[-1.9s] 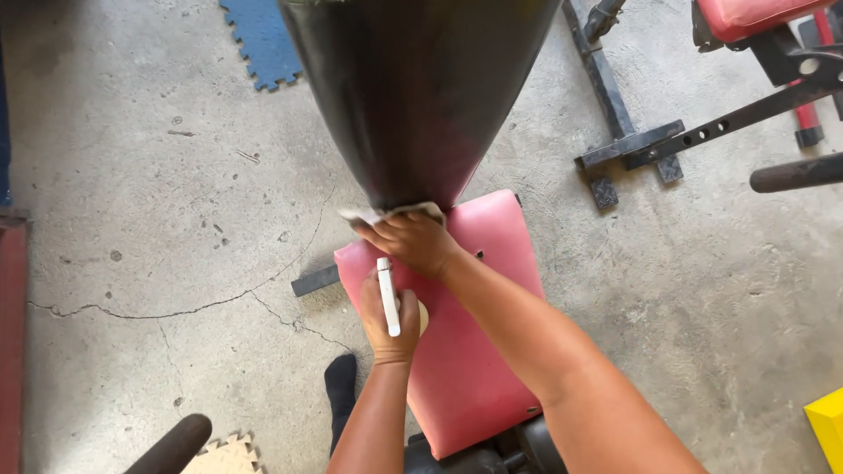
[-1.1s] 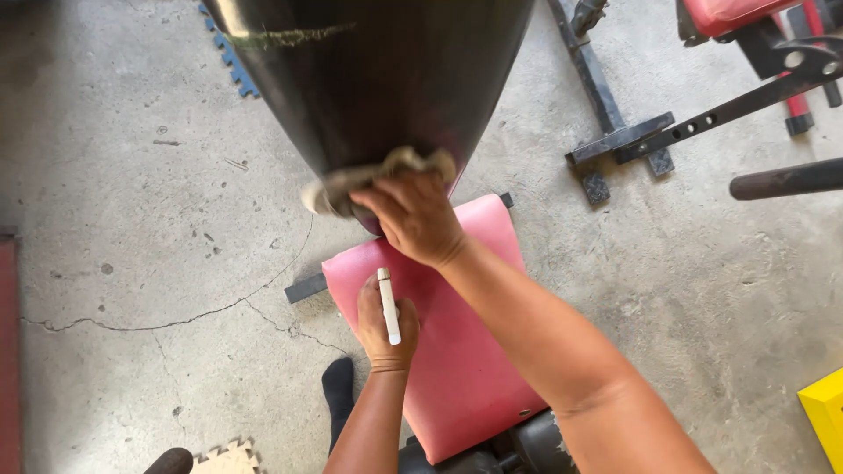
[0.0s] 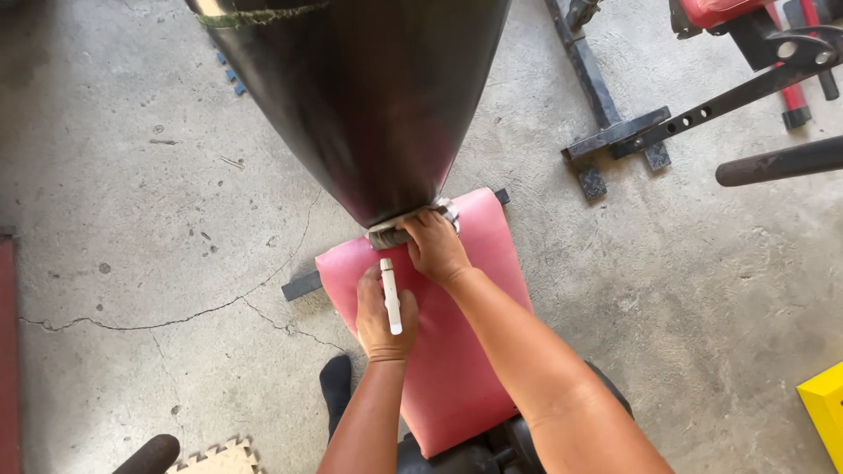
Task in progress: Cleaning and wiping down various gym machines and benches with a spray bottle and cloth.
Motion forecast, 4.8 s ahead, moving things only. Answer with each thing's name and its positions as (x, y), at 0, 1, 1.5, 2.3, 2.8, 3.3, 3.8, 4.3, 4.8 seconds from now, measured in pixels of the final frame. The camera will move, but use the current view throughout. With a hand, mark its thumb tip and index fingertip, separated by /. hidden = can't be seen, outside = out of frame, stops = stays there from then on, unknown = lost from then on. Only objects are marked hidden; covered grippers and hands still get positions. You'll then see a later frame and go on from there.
yellow spray bottle with white trigger: (394, 305) (388, 322) (387, 344) (415, 272) (387, 306) (370, 330) (371, 343) (379, 340) (365, 362)
gray cleaning cloth: (411, 224) (409, 221) outside (450, 209) (402, 147) (445, 174) (406, 216) (442, 73) (344, 212)
left hand: (399, 291)/(380, 266) (392, 302)/(377, 277) (393, 319)/(374, 288) (427, 232)/(414, 211) (395, 275)/(384, 250) (373, 304)/(357, 271) (372, 319)/(358, 291) (378, 314)/(364, 285) (363, 331)/(348, 308)
right hand: (410, 238)/(400, 226) (406, 217)/(406, 210) outside (447, 227)/(450, 199) (401, 162)/(426, 139) (444, 164)/(448, 162) (397, 208)/(419, 194) (434, 96)/(448, 70) (347, 234)/(328, 218)

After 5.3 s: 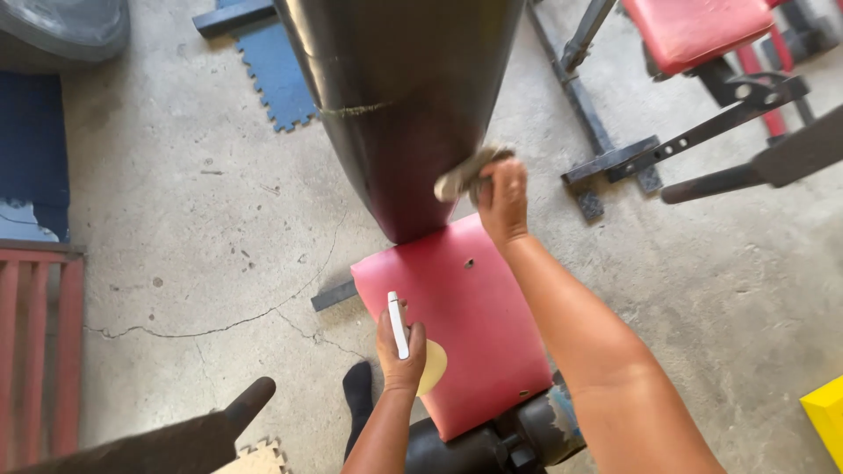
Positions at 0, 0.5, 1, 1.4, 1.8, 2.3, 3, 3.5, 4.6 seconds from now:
yellow spray bottle with white trigger: (412, 348) (421, 317) (419, 326) (410, 330) (420, 324) (421, 316) (423, 317) (416, 351) (392, 393)
gray cleaning cloth: (470, 172) (422, 153) outside (352, 166) outside (435, 216) (488, 45) (448, 212) (454, 266)
left hand: (414, 326)/(401, 304) (421, 295)/(410, 269) (422, 301)/(407, 274) (412, 306)/(399, 278) (422, 300)/(410, 274) (424, 295)/(415, 274) (426, 295)/(417, 273) (422, 324)/(413, 302) (401, 374)/(394, 350)
right hand: (486, 182)/(485, 173) (429, 170)/(430, 148) (425, 8)/outside (367, 186)/(347, 176) (510, 12)/outside (448, 228)/(443, 209) (455, 96)/(510, 46) (445, 220)/(452, 207) (443, 290)/(448, 272)

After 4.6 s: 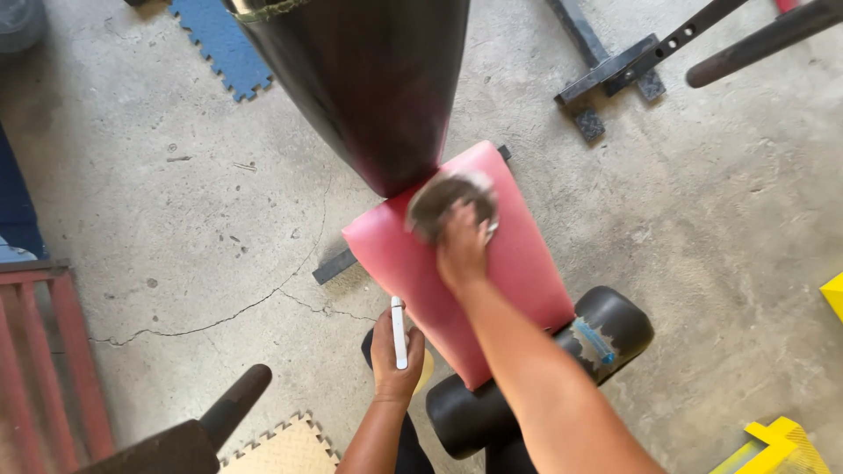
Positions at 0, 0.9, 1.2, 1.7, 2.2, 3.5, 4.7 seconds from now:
yellow spray bottle with white trigger: (407, 352) (546, 411) outside outside hidden hidden hidden
gray cleaning cloth: (452, 208) (576, 327) (572, 306) hidden hidden hidden hidden
left hand: (414, 330)/(402, 307) (555, 385)/(534, 350) (521, 448)/(480, 401) outside unknown
right hand: (445, 235)/(447, 216) (585, 336)/(574, 324) (590, 316)/(576, 301) unknown

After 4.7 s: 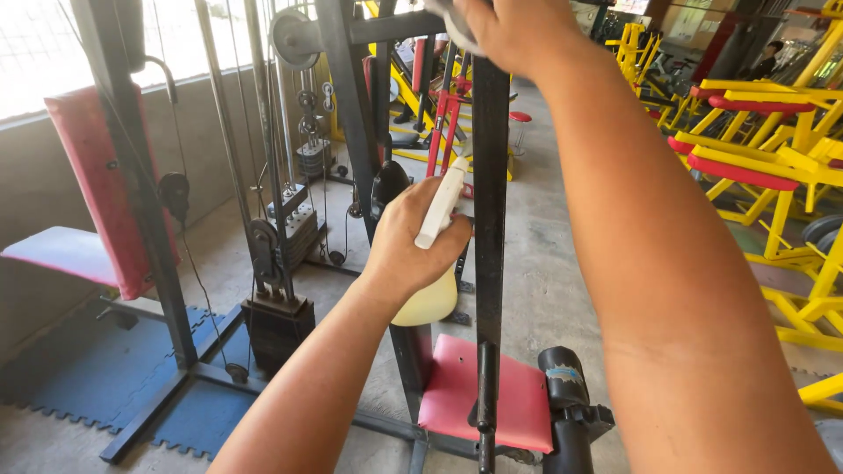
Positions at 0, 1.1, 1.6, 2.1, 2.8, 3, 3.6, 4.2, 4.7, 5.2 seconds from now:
yellow spray bottle with white trigger: (429, 255) (445, 367) (424, 388) (422, 399) (408, 350) (396, 290) (392, 162) (404, 180) (439, 115) (441, 57)
gray cleaning cloth: (457, 20) (491, 270) (484, 367) (495, 376) (519, 379) (559, 285) (526, 256) (491, 226) (557, 83) (520, 10)
left hand: (458, 222)/(456, 201) (464, 350)/(469, 319) (450, 378)/(455, 355) (448, 391)/(457, 371) (432, 342)/(447, 309) (423, 276)/(435, 249) (443, 94)/(426, 99) (457, 115)/(435, 117) (490, 34)/(483, 30) outside
right hand: (458, 14)/outside (477, 301)/(498, 265) (486, 365)/(507, 329) (481, 363)/(503, 342) (526, 355)/(544, 358) (550, 281)/(597, 262) unknown

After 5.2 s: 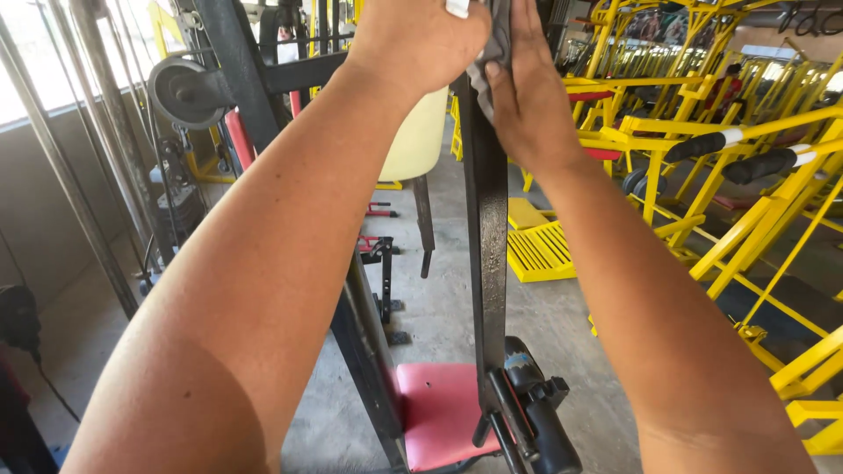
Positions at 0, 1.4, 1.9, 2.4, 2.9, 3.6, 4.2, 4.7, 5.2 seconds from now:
yellow spray bottle with white trigger: (419, 105) (371, 103) (404, 233) (355, 189) (383, 212) (379, 349) (390, 321) (406, 313) (403, 308)
gray cleaning cloth: (494, 53) hidden (504, 132) (511, 156) (517, 181) (489, 347) (499, 193) (499, 342) (481, 393)
left hand: (479, 2)/(472, 1) (408, 8)/outside (442, 169)/(425, 157) (386, 145)/(382, 131) (412, 177)/(423, 158) (404, 319)/(417, 304) (414, 301)/(425, 286) (436, 298)/(448, 285) (432, 298)/(443, 288)

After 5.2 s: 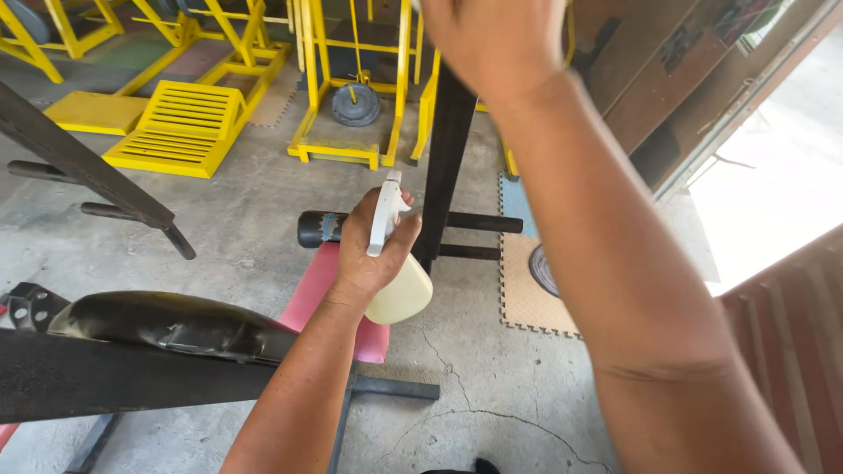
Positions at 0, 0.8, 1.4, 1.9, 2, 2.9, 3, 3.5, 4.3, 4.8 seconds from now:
yellow spray bottle with white trigger: (394, 259) (404, 326) (417, 313) (403, 322) (405, 325) (419, 292) (424, 289) (417, 296) (404, 306) (391, 306)
gray cleaning cloth: (446, 247) (442, 303) (445, 280) (446, 235) (455, 205) (460, 252) (463, 248) (436, 169) (437, 138) (434, 196)
left hand: (413, 218)/(404, 200) (417, 293)/(415, 282) (433, 283)/(430, 277) (416, 291)/(414, 275) (416, 294)/(413, 275) (434, 262)/(433, 248) (436, 256)/(437, 247) (430, 265)/(422, 241) (416, 274)/(409, 250) (402, 272)/(393, 250)
right hand: outside/(454, 9) (456, 305)/(457, 290) (456, 266)/(436, 259) (453, 227)/(440, 216) (465, 195)/(456, 186) (456, 252)/(439, 243) (452, 249)/(437, 240) (449, 157)/(469, 156) (431, 134)/(433, 134) (429, 195)/(430, 194)

